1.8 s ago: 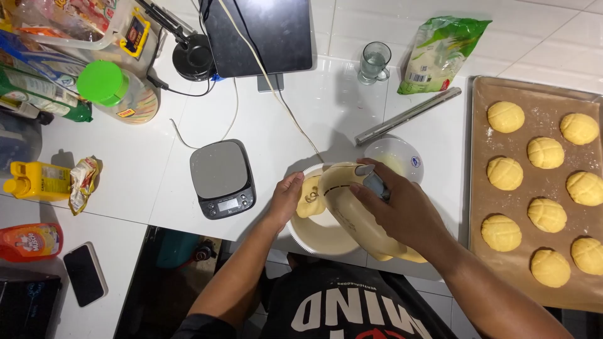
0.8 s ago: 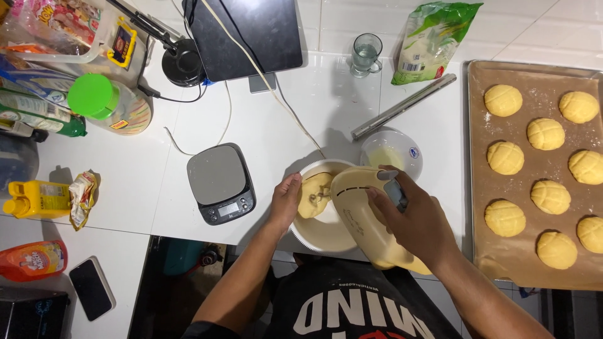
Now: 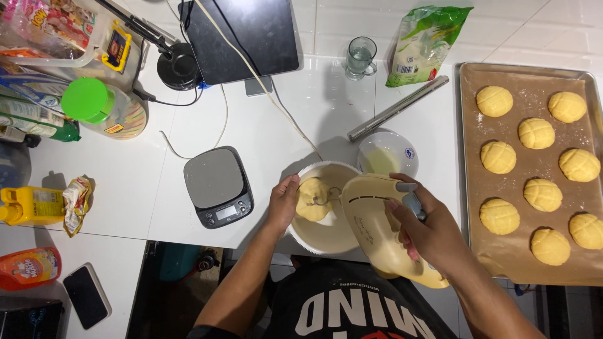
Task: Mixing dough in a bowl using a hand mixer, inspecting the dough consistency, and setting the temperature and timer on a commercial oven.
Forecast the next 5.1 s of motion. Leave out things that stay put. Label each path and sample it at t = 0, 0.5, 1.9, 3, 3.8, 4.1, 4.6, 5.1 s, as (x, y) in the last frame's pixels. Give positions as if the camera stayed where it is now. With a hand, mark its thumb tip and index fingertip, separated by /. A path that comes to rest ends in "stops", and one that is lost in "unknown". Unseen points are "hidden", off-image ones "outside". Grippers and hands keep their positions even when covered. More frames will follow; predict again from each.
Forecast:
cream hand mixer: (388, 228) (379, 225) (382, 217) (350, 197) (353, 203) (363, 214) (371, 207) (367, 204)
right hand: (395, 207)/(391, 178) (374, 207)/(377, 179) (384, 185)/(386, 164) (328, 182)/(323, 150) (325, 187)/(323, 155) (343, 198)/(341, 167) (358, 179)/(361, 159) (356, 177)/(361, 159)

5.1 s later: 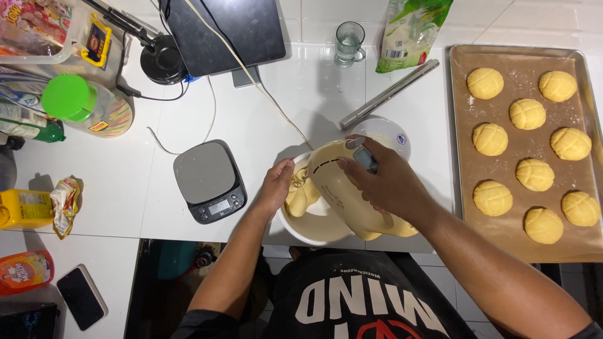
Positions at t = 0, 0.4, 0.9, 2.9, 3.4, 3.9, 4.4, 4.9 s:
cream hand mixer: (356, 188) (369, 206) (340, 204) (360, 201) (355, 197) (348, 197) (369, 195) (369, 194)
left hand: (289, 162)/(301, 162) (290, 163)/(301, 162) (287, 165)/(297, 163) outside unknown
right hand: (344, 160)/(350, 143) (360, 196)/(358, 165) (320, 191)/(325, 159) (347, 188)/(345, 161) (339, 189)/(341, 158) (338, 194)/(340, 157) (357, 191)/(354, 160) (361, 188)/(355, 158)

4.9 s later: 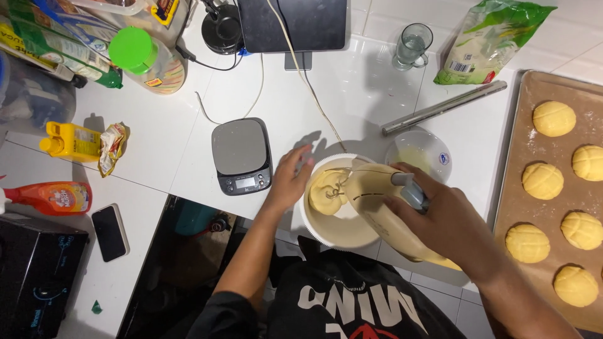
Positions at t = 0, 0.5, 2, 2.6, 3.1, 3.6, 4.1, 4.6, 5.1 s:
cream hand mixer: (396, 209) (402, 238) (407, 226) (389, 227) (398, 224) (394, 219) (391, 226) (364, 224) (373, 232)
white mixing bowl with dough: (345, 202) (352, 211) (342, 162) (346, 188) (344, 194) (343, 196) (337, 205) (338, 205) (332, 207)
left hand: (309, 161)/(310, 148) (312, 180)/(321, 174) (319, 185)/(305, 165) (312, 197)/(312, 160) (306, 184)/(317, 150) (318, 155)/(327, 150) (318, 158)/(328, 154) (318, 158)/(329, 155) (321, 160)/(332, 158)
right hand: (389, 201)/(389, 169) (398, 217)/(401, 194) (406, 211)/(413, 180) (387, 212)/(401, 179) (396, 211)/(401, 176) (395, 197)/(401, 169) (394, 205)/(403, 177) (361, 244)/(360, 190) (367, 240)/(379, 203)

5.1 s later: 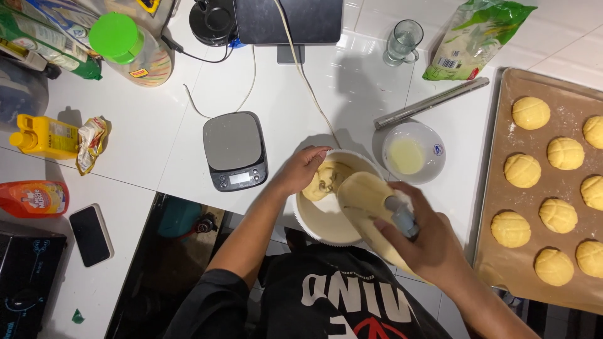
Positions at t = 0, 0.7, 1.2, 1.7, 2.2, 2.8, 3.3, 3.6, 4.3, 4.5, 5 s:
cream hand mixer: (384, 218) (383, 221) (367, 217) (388, 221) (425, 216) (419, 205) (399, 192) (381, 210) (392, 221) (402, 219) (404, 223)
right hand: (379, 226)/(388, 190) (416, 191)/(410, 202) (358, 218)/(369, 175) (399, 190)/(404, 174) (443, 188)/(445, 181) (421, 200)/(423, 161) (397, 210)/(388, 161) (375, 243)/(360, 192) (392, 239)/(386, 191) (406, 226)/(414, 188) (418, 225)/(414, 205)

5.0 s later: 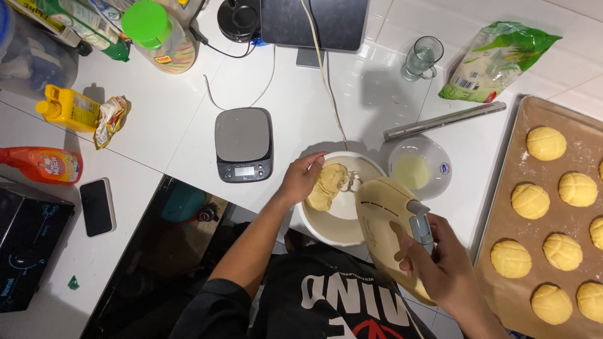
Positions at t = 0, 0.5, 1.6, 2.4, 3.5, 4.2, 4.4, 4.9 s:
cream hand mixer: (396, 234) (401, 236) (393, 241) (400, 206) (398, 205) (406, 239) (414, 248) (397, 205)
white mixing bowl with dough: (343, 199) (349, 192) (350, 188) (347, 190) (343, 193) (348, 189) (350, 190) (344, 190)
right hand: (409, 237)/(408, 217) (421, 224)/(417, 242) (409, 232)/(405, 202) (425, 185)/(422, 172) (417, 177)/(415, 164) (428, 220)/(420, 199) (432, 226)/(424, 204) (413, 179)/(404, 173)

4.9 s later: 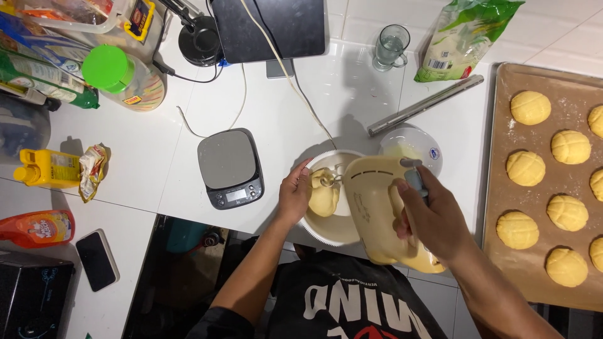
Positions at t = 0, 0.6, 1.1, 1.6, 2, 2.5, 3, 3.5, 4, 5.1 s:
cream hand mixer: (391, 211) (395, 253) (388, 214) (390, 221) (395, 254) (376, 212) (392, 245) (368, 205) (361, 201) (372, 199)
right hand: (402, 183)/(392, 176) (408, 240)/(404, 206) (394, 191)/(390, 168) (398, 199)/(396, 172) (405, 242)/(398, 212) (380, 193)/(376, 168) (401, 232)/(396, 204) (364, 196)/(369, 164) (357, 176)/(364, 147) (369, 175)/(372, 149)

